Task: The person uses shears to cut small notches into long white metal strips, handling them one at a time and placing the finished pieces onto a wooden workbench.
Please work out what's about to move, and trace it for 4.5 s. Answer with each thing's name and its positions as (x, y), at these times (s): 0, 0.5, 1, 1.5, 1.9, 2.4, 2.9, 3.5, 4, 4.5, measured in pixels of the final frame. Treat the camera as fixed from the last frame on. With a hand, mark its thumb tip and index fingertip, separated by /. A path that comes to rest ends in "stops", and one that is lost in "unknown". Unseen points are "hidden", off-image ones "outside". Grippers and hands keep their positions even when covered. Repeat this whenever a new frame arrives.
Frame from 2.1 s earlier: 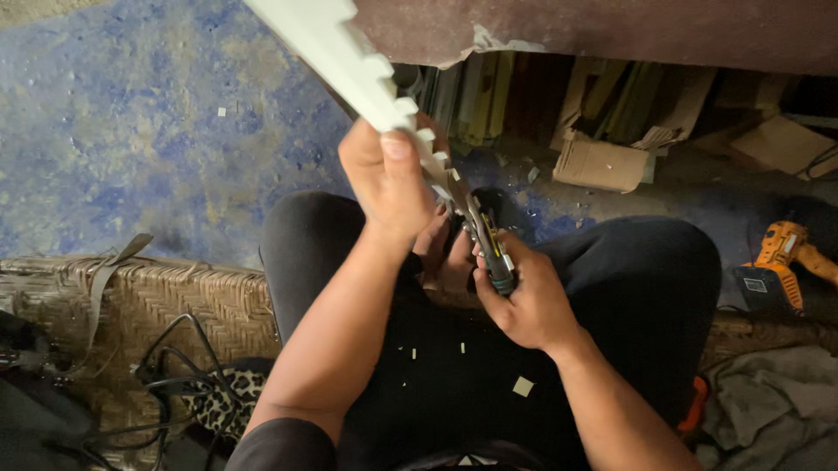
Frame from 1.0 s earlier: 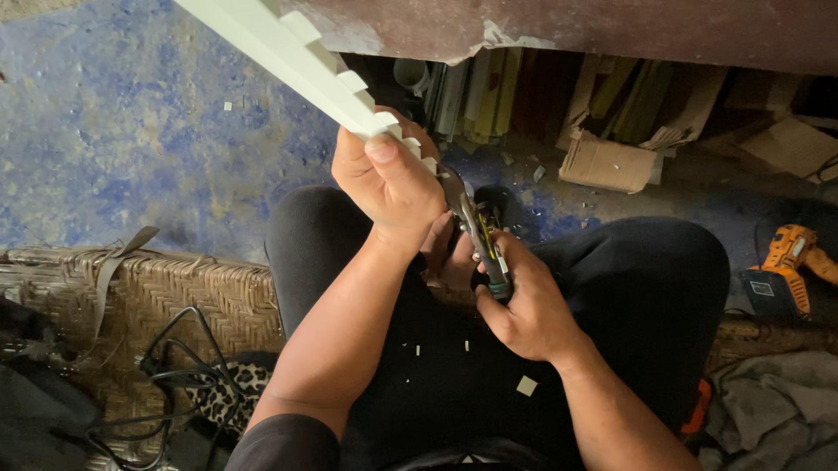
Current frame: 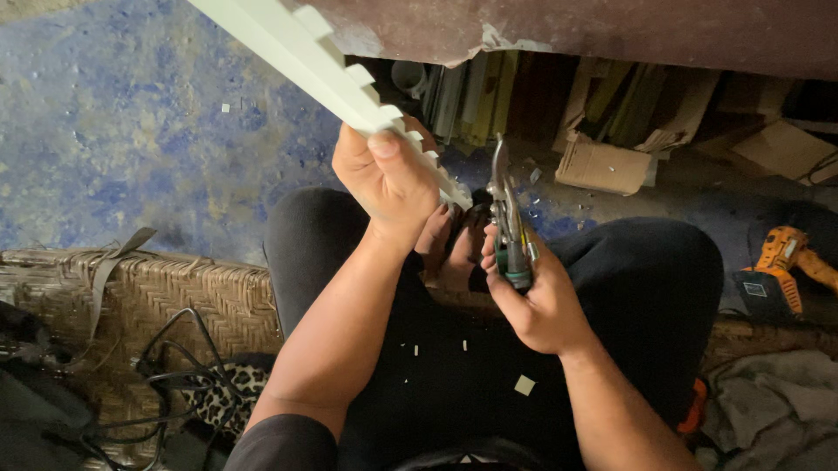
long white notched metal strip: (371, 118) (405, 128) (406, 129) (422, 105) (401, 118) (404, 119) (401, 115) (357, 103) (379, 116) (378, 120)
green-handled metal shears: (508, 220) (486, 237) (487, 233) (498, 223) (485, 231) (485, 232) (484, 226) (480, 227) (476, 230) (474, 231)
left hand: (384, 137)/(405, 125) (424, 148)/(433, 135) (425, 148)/(435, 132) (424, 119)/(433, 91) (413, 146)/(422, 101) (418, 140)/(426, 101) (413, 135)/(427, 106) (357, 107)/(386, 107) (386, 126)/(409, 115) (387, 130)/(409, 120)
right hand: (489, 277)/(486, 240) (484, 290)/(478, 256) (481, 273)/(481, 256) (486, 272)/(484, 241) (483, 281)/(483, 252) (481, 277)/(479, 256) (478, 262)/(482, 241) (476, 272)/(474, 248) (474, 280)/(473, 255) (473, 280)/(472, 258)

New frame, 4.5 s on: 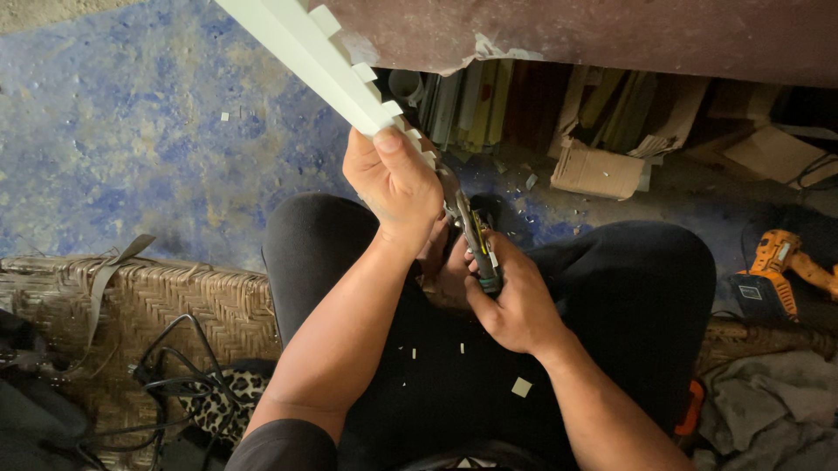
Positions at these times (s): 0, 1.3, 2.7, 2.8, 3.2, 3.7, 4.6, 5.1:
long white notched metal strip: (377, 122) (382, 121) (372, 116) (370, 123) (393, 138) (395, 140) (387, 123) (401, 134)
left hand: (386, 131)/(407, 123) (390, 127)/(414, 130) (370, 115)/(395, 116) (369, 128)/(395, 114) (399, 143)/(416, 136) (405, 146)/(423, 139) (389, 121)/(404, 108) (408, 132)/(411, 99)

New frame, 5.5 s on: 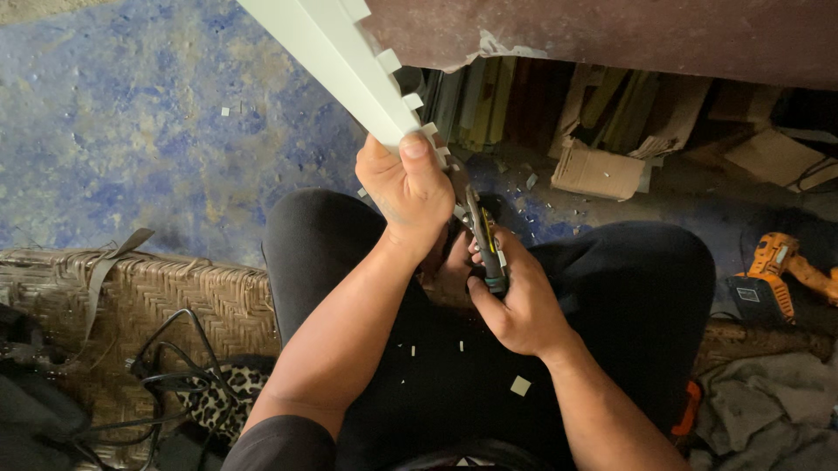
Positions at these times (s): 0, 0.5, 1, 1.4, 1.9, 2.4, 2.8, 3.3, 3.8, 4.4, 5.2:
long white notched metal strip: (407, 136) (407, 137) (393, 121) (382, 128) (400, 140) (398, 141) (382, 122) (385, 132) (393, 139) (405, 138) (423, 147)
left hand: (414, 136)/(419, 110) (412, 138)/(418, 115) (389, 125)/(411, 112) (383, 125)/(401, 112) (404, 140)/(414, 123) (402, 139)/(417, 141) (368, 123)/(392, 117) (380, 120)/(399, 109) (393, 134)/(410, 126) (404, 129)/(418, 114) (428, 138)/(438, 127)
right hand: (473, 282)/(473, 252) (473, 279)/(475, 253) (477, 269)/(479, 251) (476, 274)/(478, 253) (470, 280)/(472, 254) (469, 272)/(465, 244) (469, 265)/(471, 244) (468, 274)/(468, 250) (467, 276)/(464, 247) (475, 272)/(476, 244) (469, 266)/(470, 237)

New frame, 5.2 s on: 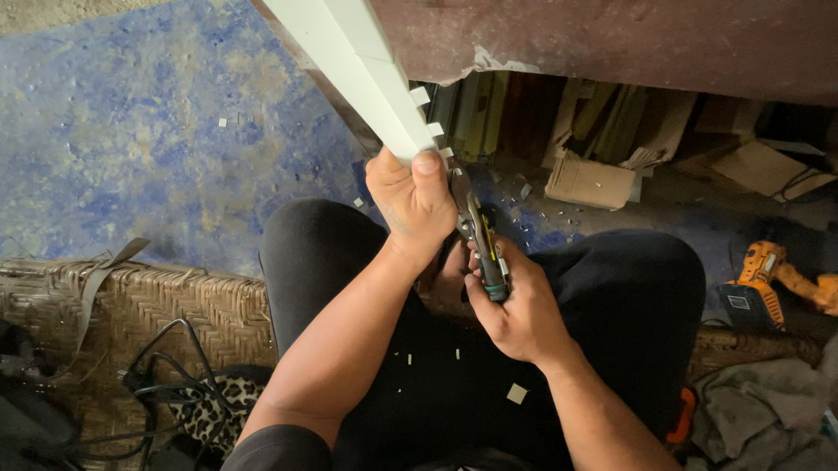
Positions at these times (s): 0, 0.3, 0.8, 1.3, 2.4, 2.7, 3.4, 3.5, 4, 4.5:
long white notched metal strip: (424, 160) (402, 150) (384, 152) (392, 158) (392, 159) (392, 159) (384, 156) (372, 156) (380, 231) (393, 243)
green-handled metal shears: (481, 238) (475, 242) (474, 242) (471, 241) (470, 242) (471, 242) (498, 241) (519, 232) (485, 294) (489, 302)
left hand: (430, 151)/(439, 140) (392, 147)/(406, 128) (367, 133)/(390, 134) (380, 143)/(401, 136) (381, 145)/(403, 139) (381, 144)/(403, 137) (358, 141)/(390, 127) (341, 143)/(381, 121) (373, 278)/(419, 190) (388, 287)/(431, 219)
right hand: (469, 277)/(470, 249) (468, 275)/(474, 257) (465, 286)/(467, 261) (466, 289)/(470, 264) (470, 297)/(468, 265) (470, 295)/(467, 264) (476, 287)/(477, 269) (493, 290)/(491, 260) (467, 352)/(473, 320) (471, 358)/(475, 327)

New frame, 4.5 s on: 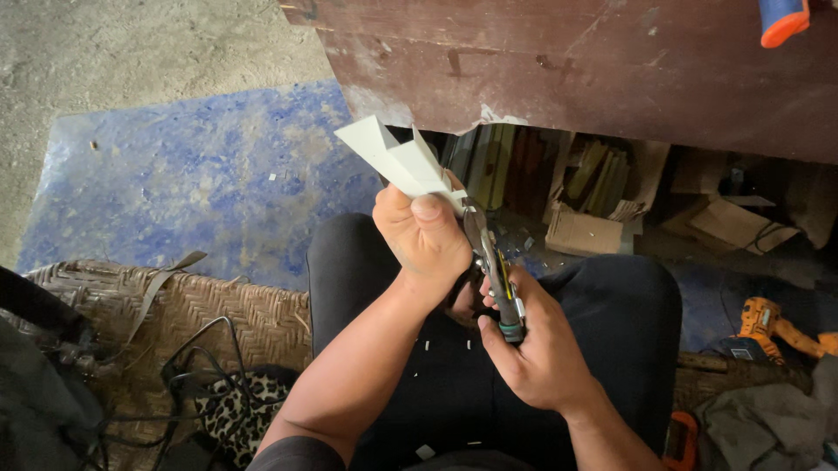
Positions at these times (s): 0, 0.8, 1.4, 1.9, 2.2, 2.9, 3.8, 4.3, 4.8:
long white notched metal strip: (432, 194) (435, 179) (442, 185) (444, 187) (443, 180) outside (512, 218) (475, 214) (462, 204)
green-handled metal shears: (495, 275) (495, 259) (494, 258) (494, 258) (491, 249) (540, 266) (591, 267) (564, 272) (560, 269)
left hand: (431, 198)/(454, 194) (437, 175)/(452, 175) (448, 187)/(464, 181) (451, 185)/(462, 180) (450, 179)/(463, 177) outside (586, 186)/(562, 210) (548, 202)/(520, 199) (520, 199)/(486, 190)
right hand: (482, 320)/(484, 294) (481, 297)/(488, 287) (481, 310)/(482, 279) (481, 310)/(482, 278) (478, 288)/(486, 283) (533, 283)/(527, 258) (580, 309)/(582, 280) (556, 308)/(551, 281) (552, 314)/(543, 299)

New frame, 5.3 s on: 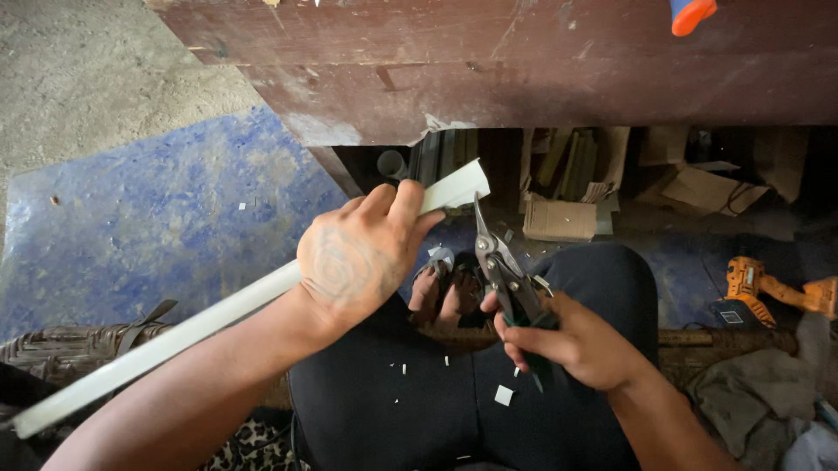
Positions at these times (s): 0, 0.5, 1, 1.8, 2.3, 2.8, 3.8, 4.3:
long white notched metal strip: (291, 277) (380, 236) (387, 239) (368, 225) (352, 230) (347, 235) (335, 235) (293, 217)
green-handled metal shears: (505, 277) (496, 267) (498, 264) (445, 265) (435, 268) (432, 268) (481, 264) (476, 268)
left hand: (441, 213)/(408, 204) (435, 211)/(393, 204) (434, 214)/(395, 208) (409, 199)/(389, 182) (394, 204)/(373, 190) (386, 214)/(363, 193) (396, 233)/(382, 181) (377, 189)/(371, 148)
right hand: (507, 329)/(490, 310) (488, 320)/(489, 304) (491, 312)/(481, 291) (431, 313)/(439, 236) (431, 320)/(425, 252) (431, 309)/(422, 284) (478, 336)/(466, 294) (492, 336)/(453, 310)

